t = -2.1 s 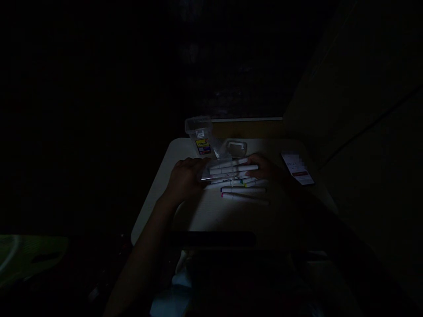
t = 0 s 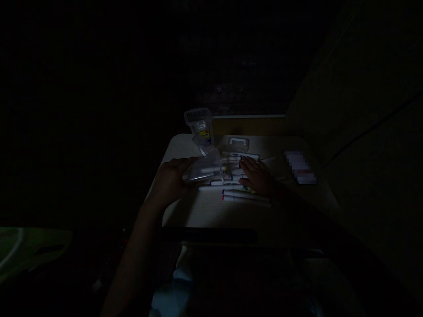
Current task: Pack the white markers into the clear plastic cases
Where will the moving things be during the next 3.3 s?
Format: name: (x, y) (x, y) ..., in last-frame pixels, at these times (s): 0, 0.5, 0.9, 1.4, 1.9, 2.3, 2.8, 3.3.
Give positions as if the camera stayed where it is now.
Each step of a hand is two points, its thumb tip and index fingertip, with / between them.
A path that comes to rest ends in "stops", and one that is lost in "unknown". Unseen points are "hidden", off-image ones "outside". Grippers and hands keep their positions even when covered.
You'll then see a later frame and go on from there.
clear plastic case with hinged lid: (202, 168) (206, 169) (202, 167) (214, 170) (217, 172) (220, 174) (222, 173) (192, 163)
small bunch of white markers: hidden hidden hidden (219, 172) (221, 173) (226, 174) (230, 173) (250, 164)
white marker with light blue ends: (218, 183) (219, 200) (218, 198) hidden hidden hidden hidden (220, 197)
left hand: (195, 180)/(198, 159) (197, 181)/(199, 160) (196, 180)/(198, 159) (202, 181)/(210, 159) (202, 180)/(212, 160) (205, 183)/(216, 163) (207, 182)/(215, 162) (186, 175)/(182, 154)
right hand: (239, 180)/(239, 164) (230, 209)/(226, 178) (228, 214)/(225, 186) (233, 175)/(225, 175) (237, 174)/(232, 176) (233, 182)/(225, 178) (232, 179)/(229, 173) (263, 168)/(259, 162)

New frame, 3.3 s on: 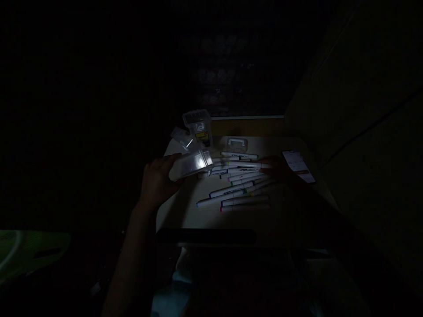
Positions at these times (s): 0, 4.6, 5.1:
clear plastic case with hinged lid: (190, 164) (267, 127) (265, 129)
lidless clear plastic case: (199, 128) hidden (188, 142)
right hand: (261, 169)/(257, 163) (260, 142)/(273, 124) (262, 139)/(275, 117)

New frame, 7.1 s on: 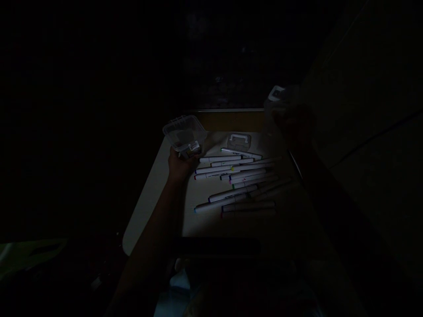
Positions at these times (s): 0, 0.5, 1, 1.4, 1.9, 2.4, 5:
clear plastic case with hinged lid: (280, 112) (279, 116) (277, 119) (266, 119) (266, 119) (278, 126) (289, 114)
lidless clear plastic case: (185, 137) (185, 136) (185, 136) (185, 136) (187, 137) hidden (195, 145)

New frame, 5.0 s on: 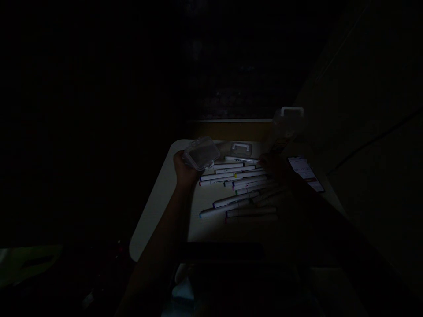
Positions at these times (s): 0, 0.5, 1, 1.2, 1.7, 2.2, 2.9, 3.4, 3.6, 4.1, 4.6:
lidless clear plastic case: (200, 154) (201, 155) (201, 156) (203, 156) (209, 154) stops
white marker with green ends: (243, 160) (248, 137) (241, 154) (240, 155) (239, 152) (239, 152) (219, 156) stops
white marker with dark ends: (235, 169) (235, 169) (235, 169) (235, 169) (235, 169) (235, 169) (235, 169) (234, 170) (234, 170) (235, 169) (249, 160)
left hand: (204, 165)/(186, 151) (204, 165)/(186, 151) (204, 167)/(186, 152) (204, 168)/(188, 152) (207, 168)/(194, 151) stops
right hand: (260, 162)/(259, 161) (272, 144)/(269, 142) (263, 153)/(259, 152) (260, 155)/(256, 151) (255, 153)/(253, 147) (258, 152)/(254, 148) (255, 156)/(250, 154) (252, 167)/(250, 169) (252, 168)/(251, 169) (254, 166)/(252, 168) (263, 152)/(260, 149)

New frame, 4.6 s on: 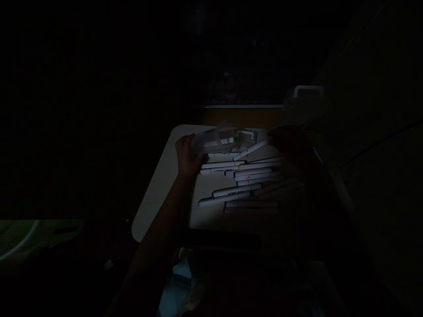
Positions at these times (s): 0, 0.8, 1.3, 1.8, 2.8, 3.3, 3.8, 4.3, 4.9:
white marker with dark ends: (223, 154) (223, 154) (223, 154) (223, 154) (232, 155) (234, 157) (250, 153) (248, 150) (266, 143)
white marker with dark ends: (252, 149) (252, 137) (245, 141) (221, 145) hidden hidden hidden hidden hidden
right hand: (269, 140)/(265, 137) (277, 133)/(273, 129) (265, 141)/(261, 138) (262, 144)/(257, 143) (252, 159)/(249, 160) (253, 158)/(253, 160) (257, 153)/(257, 155) (263, 144)/(261, 139) (297, 125)/(295, 119)

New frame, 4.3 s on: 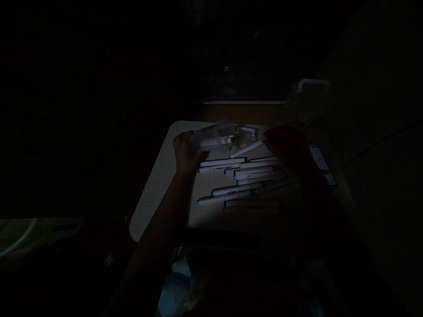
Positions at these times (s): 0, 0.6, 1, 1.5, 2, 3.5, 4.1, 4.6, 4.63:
white marker with dark ends: (249, 148) (270, 138) (256, 136) (246, 140) (234, 144) (218, 145) hidden hidden hidden
white marker with blue ends: hidden (253, 171) (253, 171) (253, 171) (253, 171) (249, 171) (250, 166) (274, 150) (274, 150)
right hand: (265, 141)/(262, 136) (302, 121)/(300, 115) (286, 129)/(286, 122) (266, 140)/(265, 136) (259, 147)/(254, 145) (246, 172)/(240, 168) (244, 168)/(238, 166) (278, 141)/(272, 127) (281, 139)/(276, 125)

